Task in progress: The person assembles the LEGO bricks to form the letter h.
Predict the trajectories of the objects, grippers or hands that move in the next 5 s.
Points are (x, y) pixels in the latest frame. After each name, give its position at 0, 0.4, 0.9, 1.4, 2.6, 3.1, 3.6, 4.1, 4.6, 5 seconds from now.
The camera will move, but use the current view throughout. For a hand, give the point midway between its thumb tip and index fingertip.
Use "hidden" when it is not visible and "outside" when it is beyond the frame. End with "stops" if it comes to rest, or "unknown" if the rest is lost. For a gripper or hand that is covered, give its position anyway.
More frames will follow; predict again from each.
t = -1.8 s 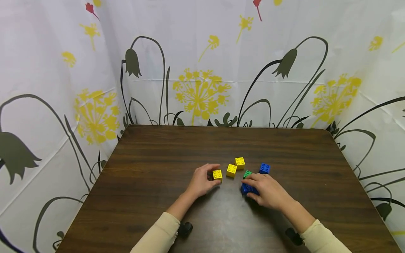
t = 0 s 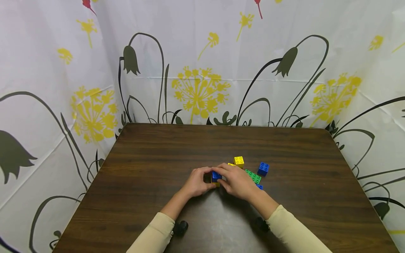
yellow square brick: (216, 183) (216, 184) (217, 184) (217, 184) hidden hidden hidden (206, 178) stops
blue square brick: (216, 176) (216, 177) (215, 176) (215, 177) (215, 176) (215, 174) (210, 172) (206, 170) stops
left hand: (209, 178) (210, 178) (209, 178) (210, 178) (211, 177) (210, 177) (205, 174) (198, 169) (225, 182) (225, 169)
right hand: (207, 174) (206, 174) (205, 174) (205, 174) (205, 173) (216, 171) (239, 172) (246, 186) stops

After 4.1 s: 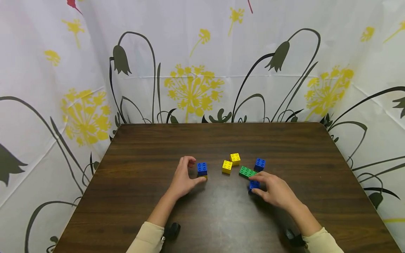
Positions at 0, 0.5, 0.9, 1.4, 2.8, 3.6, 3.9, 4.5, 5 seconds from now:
yellow square brick: (227, 167) (227, 167) (227, 166) (232, 167) (232, 180) (233, 184) stops
blue square brick: (254, 186) (253, 187) (254, 187) (254, 187) (238, 174) (233, 175) stops
left hand: (194, 168) (221, 180) (221, 167) (226, 165) (226, 176) stops
right hand: (242, 184) (243, 185) (243, 185) (243, 185) (228, 172) (224, 174) stops

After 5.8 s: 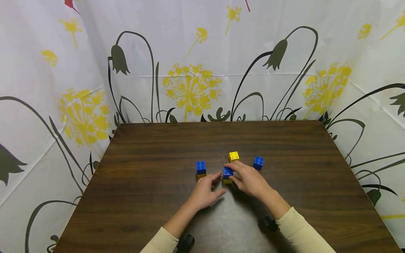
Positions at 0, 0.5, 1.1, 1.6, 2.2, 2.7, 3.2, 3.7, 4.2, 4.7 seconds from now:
yellow square brick: (228, 181) (220, 176) (216, 175) stops
blue square brick: (228, 172) (220, 168) (215, 167) stops
long green brick: (248, 172) (248, 172) (248, 172) (248, 172) (248, 172) (246, 171) (246, 171) (244, 170) (231, 163) (215, 162)
left hand: (216, 180) (212, 191) (212, 190) (229, 183) (235, 179) (223, 188) (198, 183) (192, 166) (197, 165) (202, 165)
right hand: (219, 171) (211, 166) (212, 163) (245, 160) (247, 166) (239, 174) (239, 174) (237, 173) (225, 166) (208, 164)

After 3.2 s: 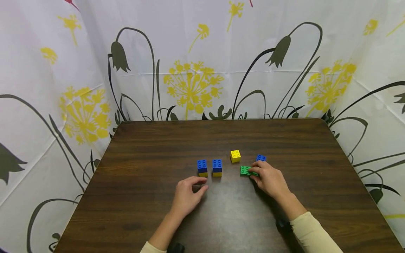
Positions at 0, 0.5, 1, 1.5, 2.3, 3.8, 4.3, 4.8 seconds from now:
long green brick: (248, 171) (246, 170) (233, 162) (217, 162) (211, 163) stops
left hand: (200, 182) (193, 165) (198, 164) (203, 164) stops
right hand: (240, 173) (239, 172) (226, 165) (210, 163) (202, 164) (207, 163) stops

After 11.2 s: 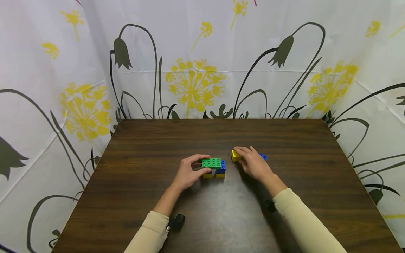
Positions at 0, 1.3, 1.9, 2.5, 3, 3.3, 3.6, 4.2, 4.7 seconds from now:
yellow square brick: (235, 155) (224, 147) (209, 156) (206, 159) stops
right hand: (228, 154) (216, 146) (202, 154) (198, 158) (199, 158) (198, 159) (199, 159) (205, 157) (248, 154)

